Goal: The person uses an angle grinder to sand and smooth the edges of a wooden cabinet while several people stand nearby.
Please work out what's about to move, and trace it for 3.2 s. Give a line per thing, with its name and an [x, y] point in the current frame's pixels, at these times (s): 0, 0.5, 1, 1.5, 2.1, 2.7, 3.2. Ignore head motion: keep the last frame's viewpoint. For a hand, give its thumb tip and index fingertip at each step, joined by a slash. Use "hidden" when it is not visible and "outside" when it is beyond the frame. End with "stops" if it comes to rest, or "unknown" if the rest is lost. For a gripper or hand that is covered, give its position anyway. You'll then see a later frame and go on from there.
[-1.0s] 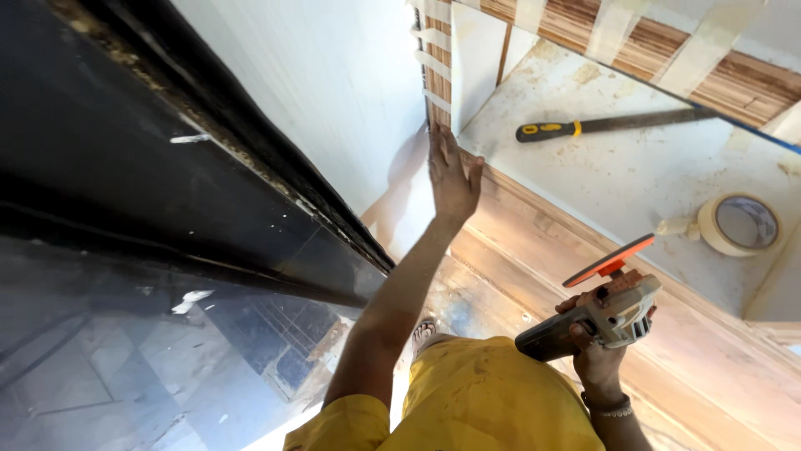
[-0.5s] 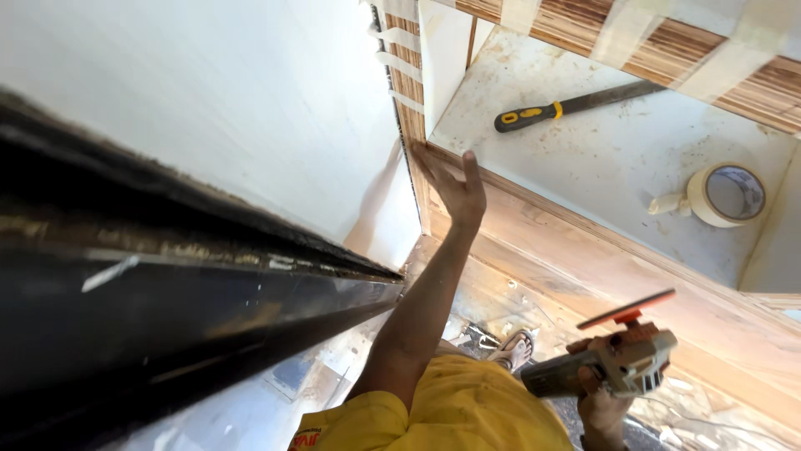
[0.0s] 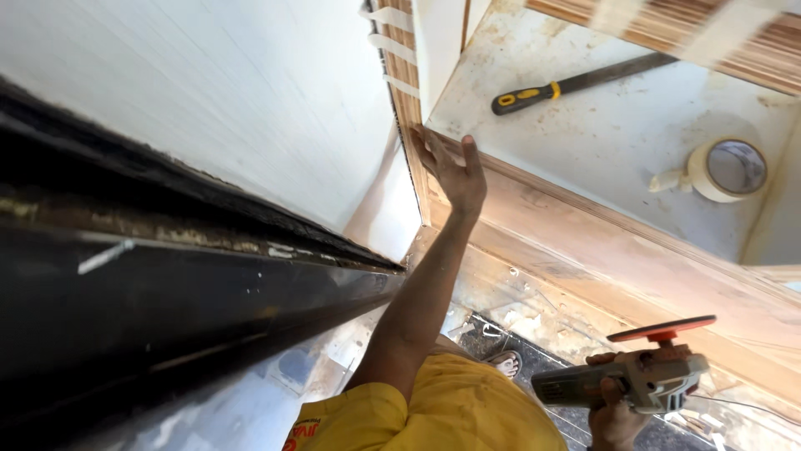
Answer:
angle grinder with sanding disc: [626, 378] [628, 425] outside outside outside outside outside
left hand: [468, 141]/[419, 129] [532, 159]/[473, 154] outside outside outside outside outside
right hand: [607, 384]/[629, 362] [612, 424]/[631, 405] outside outside outside outside outside

